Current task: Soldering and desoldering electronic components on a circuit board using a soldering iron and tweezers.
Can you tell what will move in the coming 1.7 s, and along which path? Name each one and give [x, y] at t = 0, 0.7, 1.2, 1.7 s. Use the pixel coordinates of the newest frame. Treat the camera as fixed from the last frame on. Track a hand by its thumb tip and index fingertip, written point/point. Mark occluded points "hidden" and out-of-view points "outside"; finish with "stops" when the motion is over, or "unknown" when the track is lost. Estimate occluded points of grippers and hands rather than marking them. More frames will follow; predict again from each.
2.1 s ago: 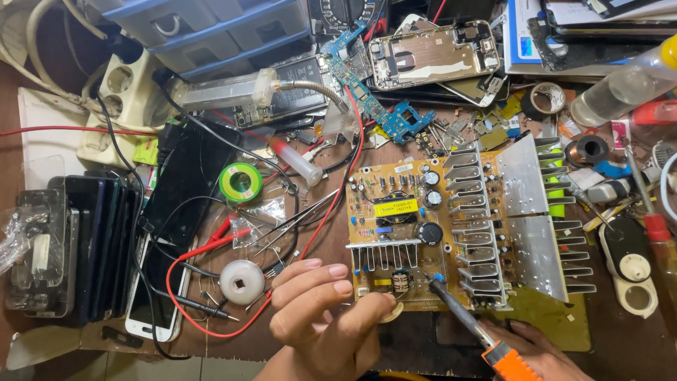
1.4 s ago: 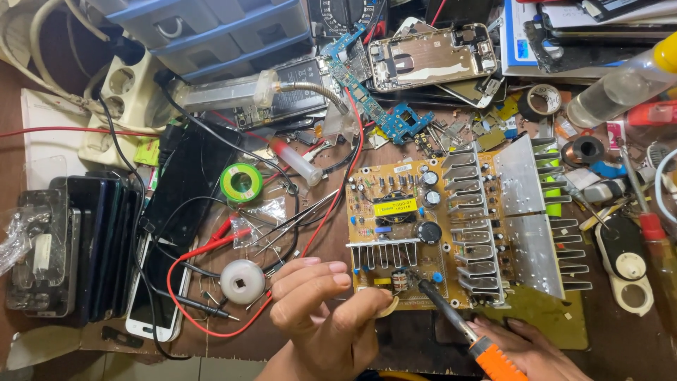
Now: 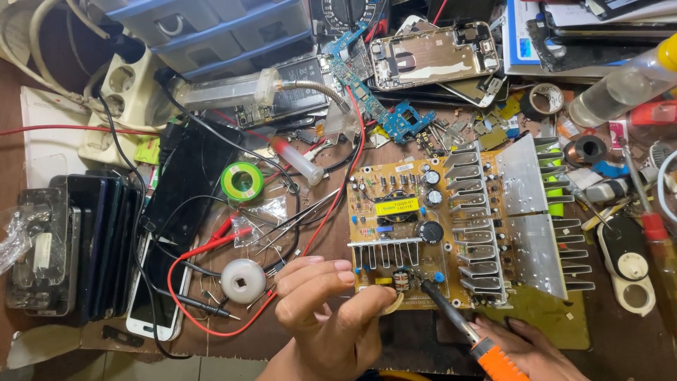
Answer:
orange-handled soldering iron: [474, 340] [481, 350] stops
right hand: [518, 336]/[487, 319] [530, 362]/[504, 328] [528, 366]/[503, 328] [503, 368]/[472, 332]

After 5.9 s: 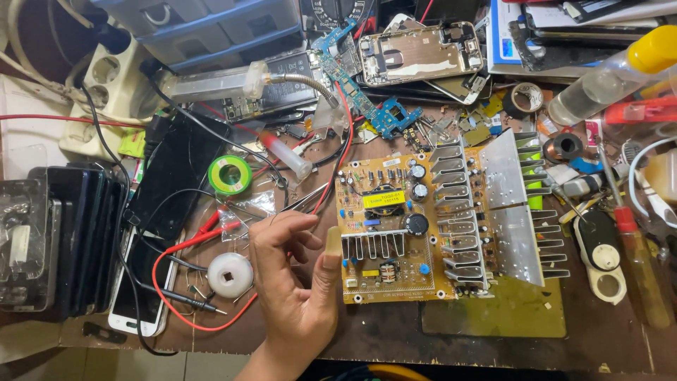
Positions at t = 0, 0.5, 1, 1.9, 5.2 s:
left hand: [328, 253]/[310, 222] [249, 268]/[232, 221] [260, 260]/[242, 247] [191, 274]/[200, 253] [369, 312]/[375, 305]

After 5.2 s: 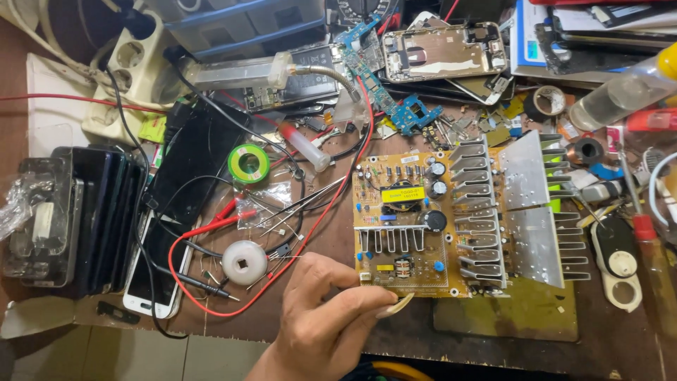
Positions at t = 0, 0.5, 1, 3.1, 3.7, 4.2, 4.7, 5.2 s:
orange-handled soldering iron: hidden [483, 359] [473, 351] [478, 353] [470, 347] [488, 358] [473, 344] [469, 340]
left hand: [382, 299]/[388, 293] [386, 296]/[394, 288] [400, 283]/[402, 283] [391, 288]/[392, 287] [361, 275]/[367, 270] [366, 280]/[372, 270] [390, 285]/[394, 281] [402, 279]/[403, 273]

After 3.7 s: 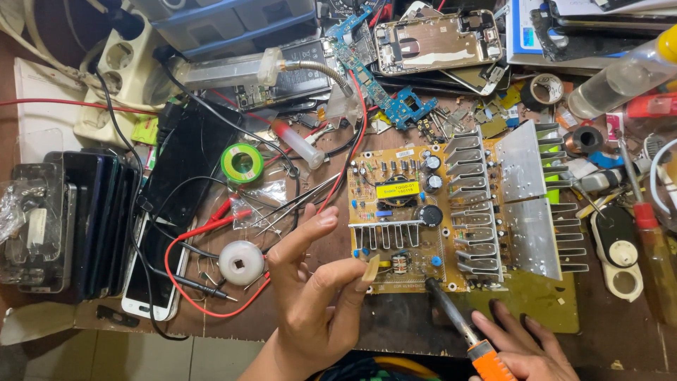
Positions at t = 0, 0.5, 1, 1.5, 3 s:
orange-handled soldering iron: [474, 342] [492, 352] [478, 339] [474, 334] [476, 345]
left hand: [359, 273]/[365, 268] [365, 279]/[370, 269] [390, 283]/[393, 279] [402, 277]/[403, 271] [388, 274]/[388, 270]
right hand: [470, 380]/outside [497, 374]/[477, 351] [488, 371]/[470, 330] [465, 370]/[465, 374] outside

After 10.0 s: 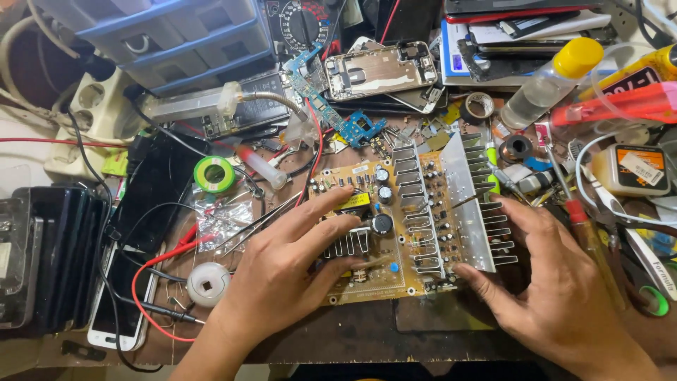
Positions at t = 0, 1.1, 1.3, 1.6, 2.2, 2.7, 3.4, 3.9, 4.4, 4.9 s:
brown circuit board with heatsinks: [410, 220] [363, 217] [365, 217] [377, 215] [398, 195] stops
small thin dark blade: hidden hidden hidden hidden hidden [484, 252] [395, 279] [393, 265] [398, 276] [395, 281]
left hand: [361, 258]/[353, 225] [298, 255]/[296, 229] [305, 254]/[301, 231] [319, 254]/[316, 230] [355, 234]/[350, 215] [352, 232]/[349, 209] [368, 290]/[379, 255] [369, 260]/[380, 261] [383, 266]/[388, 262] [368, 266]/[391, 270]
right hand: [465, 277]/[503, 200] [487, 232]/[481, 222] [494, 228]/[483, 222] [502, 221]/[514, 216] [533, 240]/[543, 218] [513, 267]/[514, 254] [418, 277]/[410, 271] [404, 273]/[403, 267] [403, 272]/[408, 270] [402, 278]/[407, 278]

